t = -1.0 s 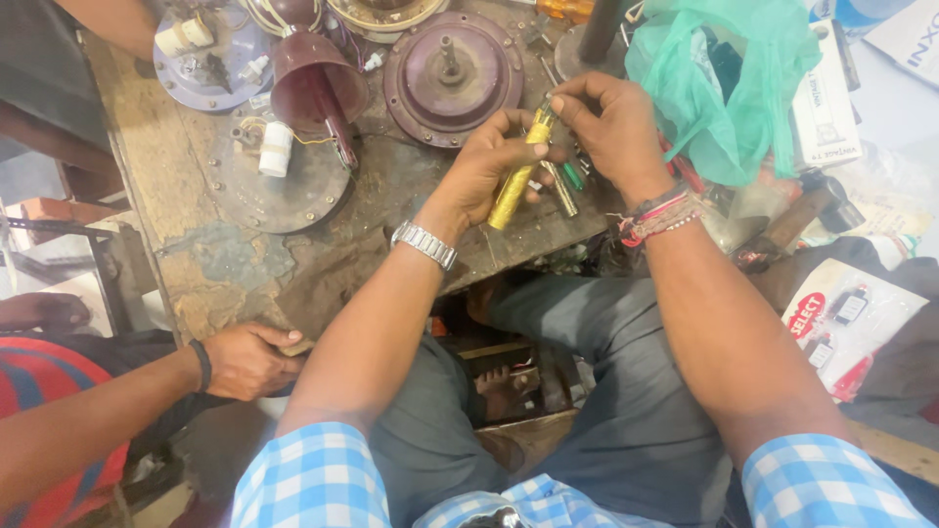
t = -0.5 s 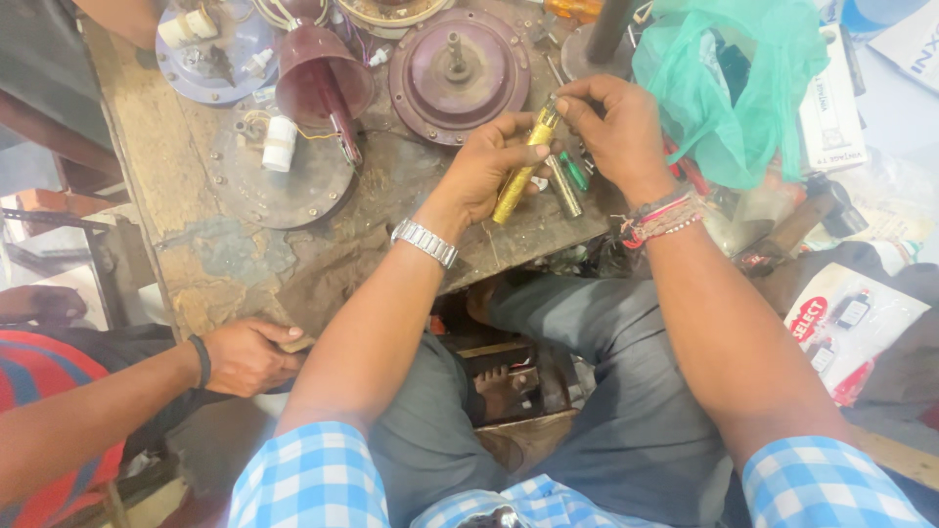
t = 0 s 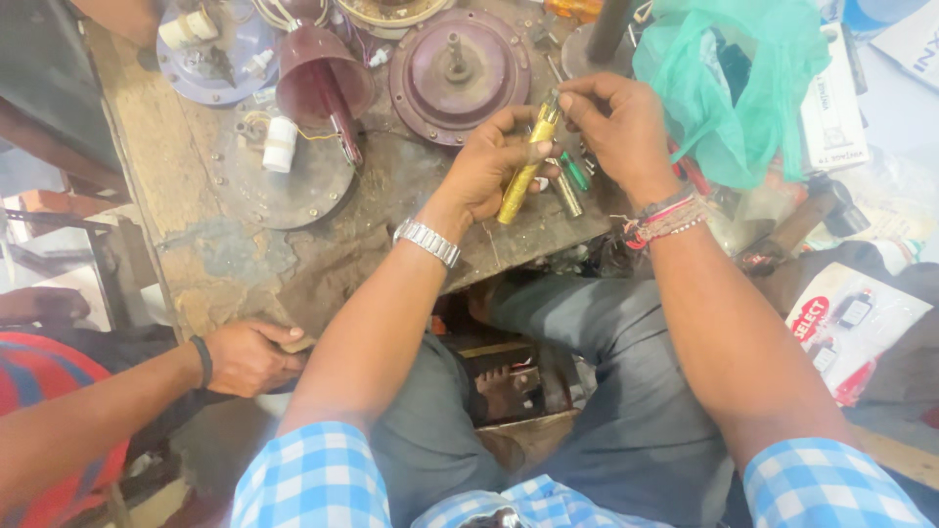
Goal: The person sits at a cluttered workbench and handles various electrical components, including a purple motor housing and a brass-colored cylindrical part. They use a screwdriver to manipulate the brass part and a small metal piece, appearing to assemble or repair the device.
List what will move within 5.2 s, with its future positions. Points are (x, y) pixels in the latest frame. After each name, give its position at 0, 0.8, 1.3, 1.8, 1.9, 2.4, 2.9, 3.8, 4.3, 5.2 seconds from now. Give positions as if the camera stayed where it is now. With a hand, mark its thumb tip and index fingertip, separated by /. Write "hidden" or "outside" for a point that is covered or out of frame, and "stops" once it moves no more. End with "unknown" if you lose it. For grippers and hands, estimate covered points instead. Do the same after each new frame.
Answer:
gold cylindrical hair trimmer: (530, 160) (529, 139) (531, 139) (529, 138) (528, 134) (529, 126) (534, 129) (531, 135) (528, 136) (526, 144)
left hand: (544, 145)/(543, 115) (536, 146)/(527, 130) (535, 149)/(530, 130) (535, 146)/(525, 122) (535, 143)/(521, 119) (534, 136)/(519, 112) (540, 139)/(527, 116) (538, 139)/(533, 98) (538, 137)/(533, 102) (534, 114)/(519, 87)
right hand: (565, 100)/(563, 92) (579, 122)/(567, 91) (581, 123)/(567, 90) (579, 121)/(564, 84) (574, 120)/(566, 84) (563, 116)/(564, 101) (561, 120)/(559, 105) (603, 74)/(600, 66) (595, 80)/(591, 72) (516, 180)/(514, 171)

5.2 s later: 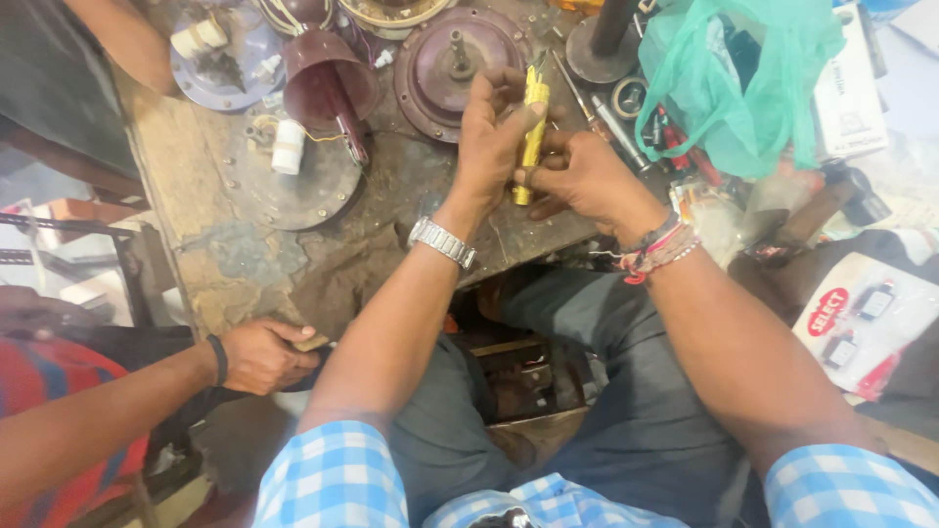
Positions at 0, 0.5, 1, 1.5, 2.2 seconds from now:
right hand: (519, 175)/(518, 166) (517, 169)/(515, 163) (514, 167)/(512, 159) (512, 181)/(542, 156) (511, 183)/(540, 152)

